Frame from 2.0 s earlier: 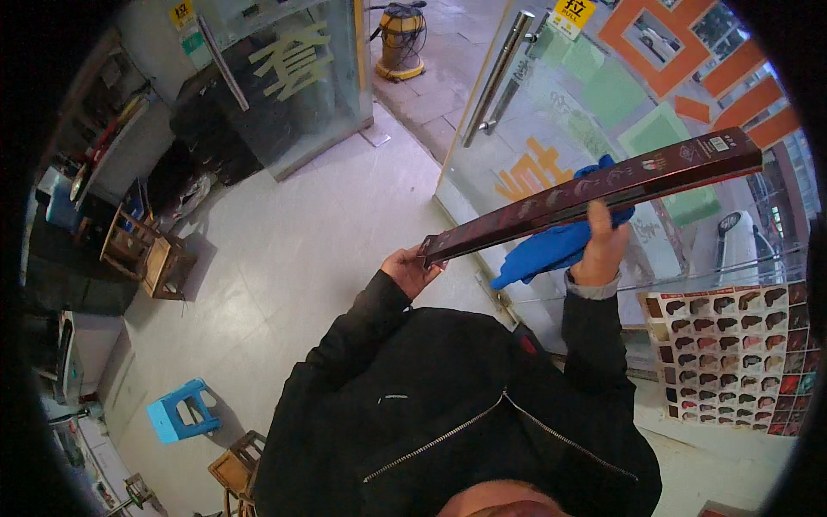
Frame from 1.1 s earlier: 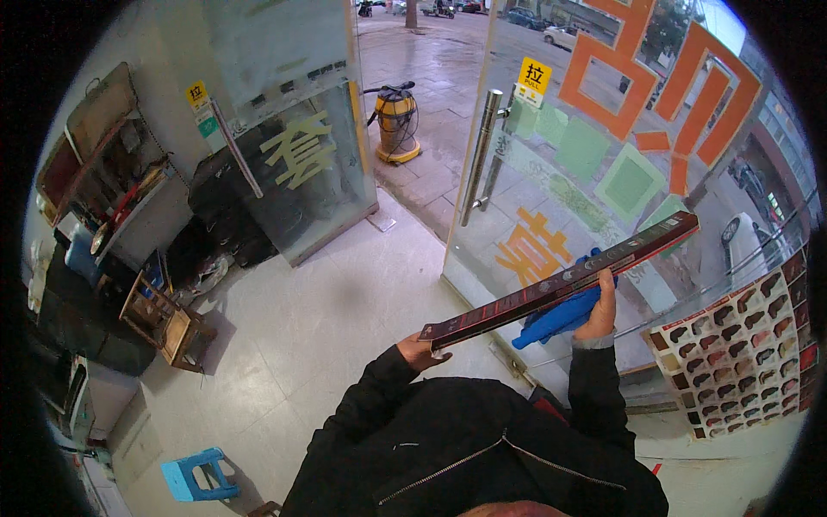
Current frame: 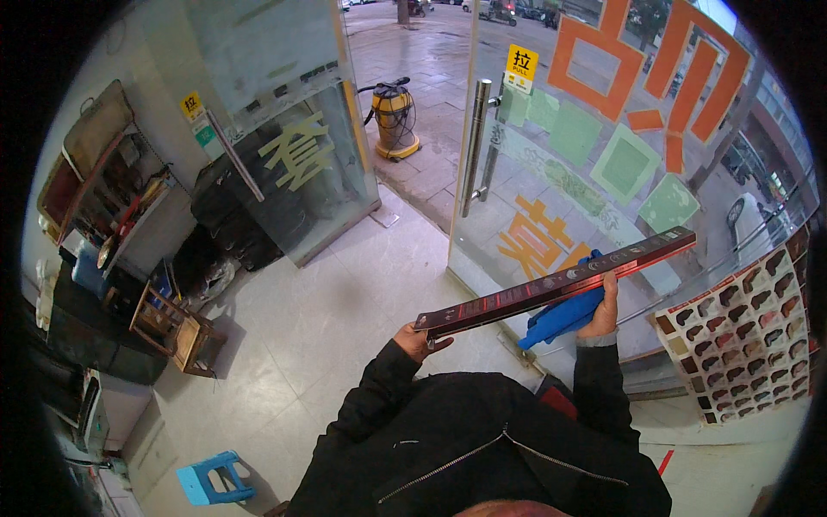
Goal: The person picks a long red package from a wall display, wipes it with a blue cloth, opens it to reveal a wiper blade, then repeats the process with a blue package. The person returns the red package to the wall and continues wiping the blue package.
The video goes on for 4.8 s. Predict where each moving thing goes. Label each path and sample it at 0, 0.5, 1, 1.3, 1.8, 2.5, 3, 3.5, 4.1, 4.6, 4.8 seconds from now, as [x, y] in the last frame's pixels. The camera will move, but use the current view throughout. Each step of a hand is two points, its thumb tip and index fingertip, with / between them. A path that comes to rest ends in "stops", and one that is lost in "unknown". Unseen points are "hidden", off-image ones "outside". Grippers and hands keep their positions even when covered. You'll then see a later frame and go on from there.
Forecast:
long red wiper blade box: [560, 286] [570, 294] [559, 295] [564, 292] [563, 290] [571, 295] [565, 295] [567, 294] [569, 293] [580, 288] [573, 285]
blue cloth: [563, 317] [576, 318] [574, 319] [570, 318] [570, 318] [580, 320] [576, 320] [574, 323] [574, 323] [592, 317] [583, 316]
left hand: [434, 320]/[443, 315] [405, 309]/[408, 316] [440, 330]/[448, 324] [441, 328]/[448, 322] [435, 322]/[441, 313] [427, 321]/[432, 318] [438, 341]/[446, 325] [433, 337]/[444, 325] [426, 322]/[436, 311] [353, 288]/[377, 291] [366, 288]/[391, 285]
right hand: [613, 274]/[596, 256] [631, 280]/[616, 266] [630, 278]/[614, 266] [625, 278]/[608, 264] [623, 280]/[607, 262] [635, 283]/[618, 262] [630, 283]/[612, 262] [628, 283]/[612, 261] [634, 287]/[617, 265] [651, 286]/[636, 268] [644, 283]/[629, 264]

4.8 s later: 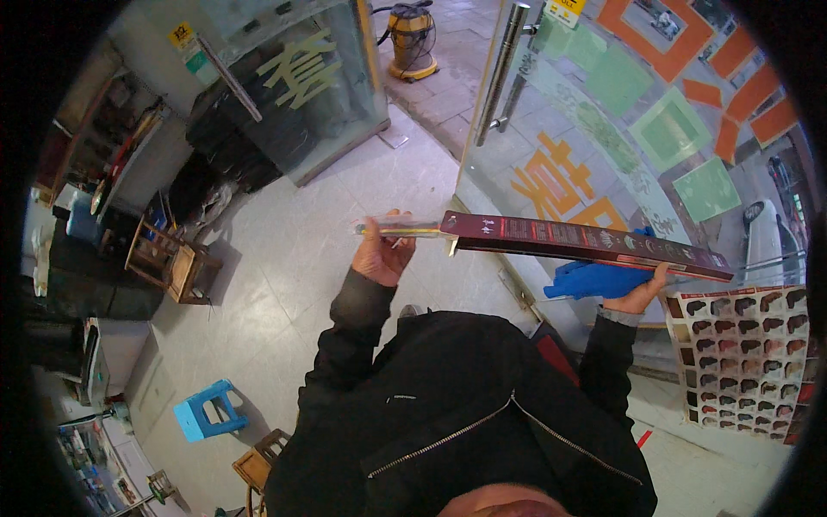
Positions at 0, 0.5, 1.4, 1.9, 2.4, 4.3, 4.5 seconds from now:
long red wiper blade box: [592, 243] [610, 242] [593, 239] [578, 239] [564, 241] [557, 249] [552, 250]
blue cloth: [597, 279] [614, 282] [602, 277] [587, 280] [577, 282] [560, 289] [558, 291]
wiper blade in clear plastic sleeve: [401, 230] [395, 213] [392, 224] [403, 232] [399, 227] hidden hidden
left hand: [362, 217]/[391, 215] [339, 212]/[343, 202] [360, 218]/[370, 212] [375, 219]/[408, 215] [411, 227]/[420, 226] [383, 219]/[406, 211] [403, 225]/[404, 214]
right hand: [668, 263]/[654, 237] [681, 271]/[671, 247] [675, 263]/[662, 236] [660, 262]/[643, 232] [646, 263]/[628, 238] [624, 267]/[604, 247] [621, 266]/[600, 249]

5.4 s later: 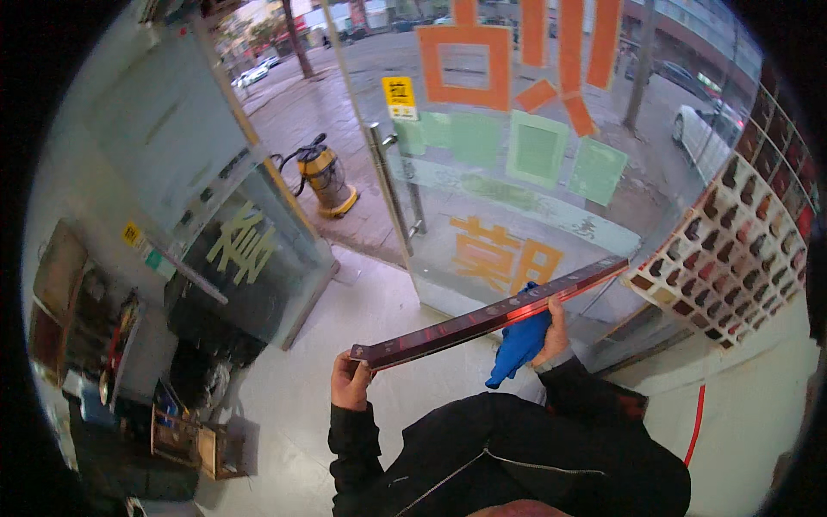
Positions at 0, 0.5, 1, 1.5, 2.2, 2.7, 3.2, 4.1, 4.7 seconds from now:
long red wiper blade box: [494, 317] [494, 316] [478, 318] [386, 329] [416, 353] [416, 362] stops
blue cloth: [519, 341] [520, 345] [509, 347] [513, 343] [460, 352] [459, 384] [456, 382] [460, 381] [464, 385]
left hand: [363, 358]/[358, 351] [346, 371]/[337, 336] [339, 401]/[322, 332] [374, 330]/[359, 314] [430, 342]/[367, 295] [420, 358]/[383, 318] [424, 348]/[401, 325] [426, 350]/[393, 324] [428, 346]/[403, 328]
right hand: [553, 296]/[533, 292] [554, 300]/[532, 297] [551, 298]/[521, 293] [497, 344]/[506, 331] [450, 352]/[449, 308] [435, 353]/[430, 339] [439, 345]/[426, 327] [437, 358]/[422, 324] [438, 358]/[428, 329]

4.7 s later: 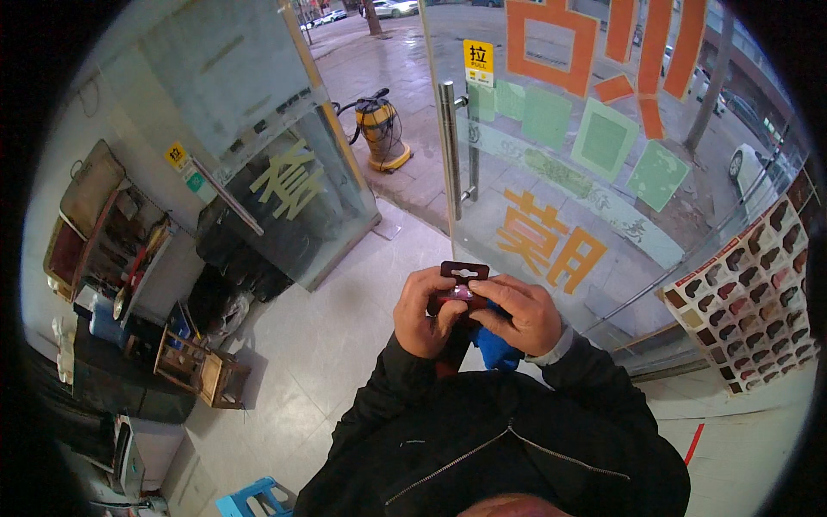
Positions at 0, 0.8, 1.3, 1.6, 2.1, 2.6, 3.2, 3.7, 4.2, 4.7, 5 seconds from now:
long red wiper blade box: [459, 317] [459, 312] [454, 315] [449, 303] [419, 292] [451, 245] [377, 164] [397, 143] [374, 146] [385, 142] [388, 132]
blue cloth: [496, 349] [497, 338] [489, 342] [480, 336] [448, 322] [465, 266] [450, 225] [411, 162] [429, 207] [423, 233] [415, 223]
left hand: [469, 302]/[448, 278] [468, 305]/[435, 259] [459, 303]/[447, 275] [454, 302]/[443, 274] [425, 289]/[420, 258] [434, 296]/[434, 281] [404, 199]/[416, 189] [413, 166]/[437, 158] [364, 156]/[395, 134] [380, 177]/[423, 169] [383, 172]/[427, 163]
right hand: [476, 317]/[475, 284] [478, 313]/[488, 260] [466, 315]/[469, 274] [460, 308]/[463, 278] [431, 294]/[434, 263] [466, 229]/[479, 201] [443, 221]/[449, 198] [413, 182]/[411, 144] [443, 227]/[451, 187] [417, 227]/[441, 185] [407, 217]/[437, 175]

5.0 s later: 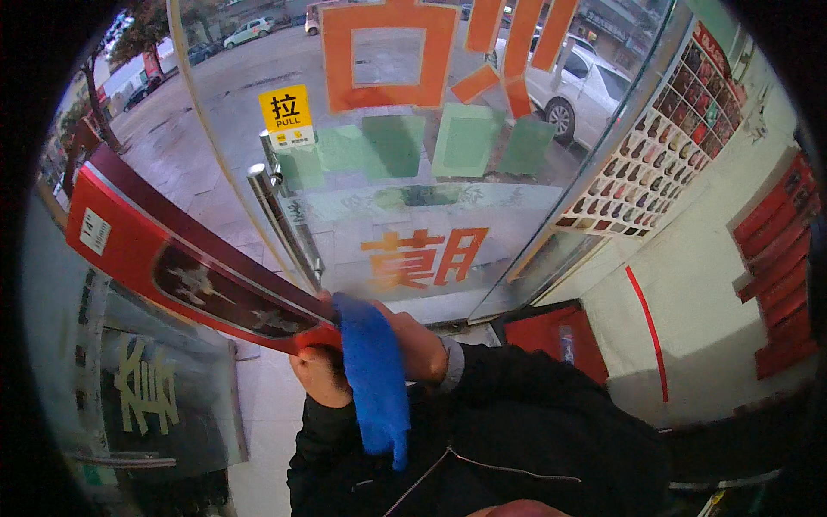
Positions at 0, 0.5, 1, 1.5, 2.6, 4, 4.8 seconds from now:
long red wiper blade box: [246, 295] [225, 313] [227, 290] [223, 297] [334, 254] [366, 247] [346, 242]
blue cloth: [375, 375] [397, 358] [393, 337] [404, 354] [380, 312] [450, 268] [428, 304]
left hand: [301, 360]/[313, 296] [206, 347]/[219, 292] [287, 319]/[272, 288] [233, 334]/[255, 278] [389, 289]/[370, 275] [380, 337]/[375, 313] [371, 311]/[383, 295]
right hand: [358, 375]/[342, 304] [396, 373]/[381, 331] [401, 358]/[391, 309] [399, 370]/[382, 321] [364, 319]/[366, 250] [435, 268]/[441, 190] [361, 328]/[362, 289]

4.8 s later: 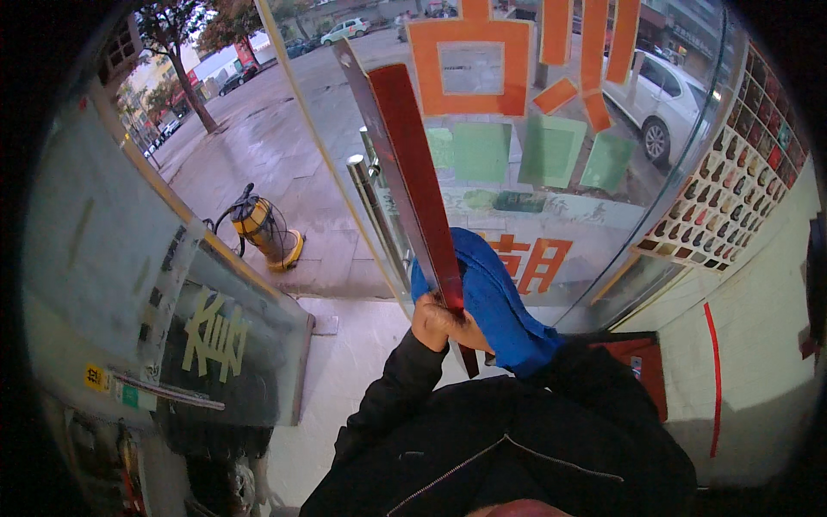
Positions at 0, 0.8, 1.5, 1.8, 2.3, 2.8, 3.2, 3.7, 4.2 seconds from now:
long red wiper blade box: [429, 233] [303, 284] [348, 267] [403, 275] [586, 261] [766, 312] [800, 286] hidden hidden
blue cloth: [495, 300] [475, 335] [519, 375] [548, 408] [604, 411] [681, 451] [689, 442] [694, 425] [693, 458]
left hand: [443, 299]/[458, 288] [327, 269]/[340, 261] [311, 273]/[359, 244] [344, 274]/[416, 237] [600, 308]/[643, 293] [691, 424]/[696, 416] [744, 352]/[749, 344] unknown
right hand: [429, 311]/[436, 276] [434, 359]/[432, 317] [471, 376]/[482, 330] [503, 390]/[517, 353] [572, 412]/[587, 389] [671, 429]/[678, 419] [688, 430]/[686, 430] [693, 417]/[694, 418] [699, 440]/[701, 440]

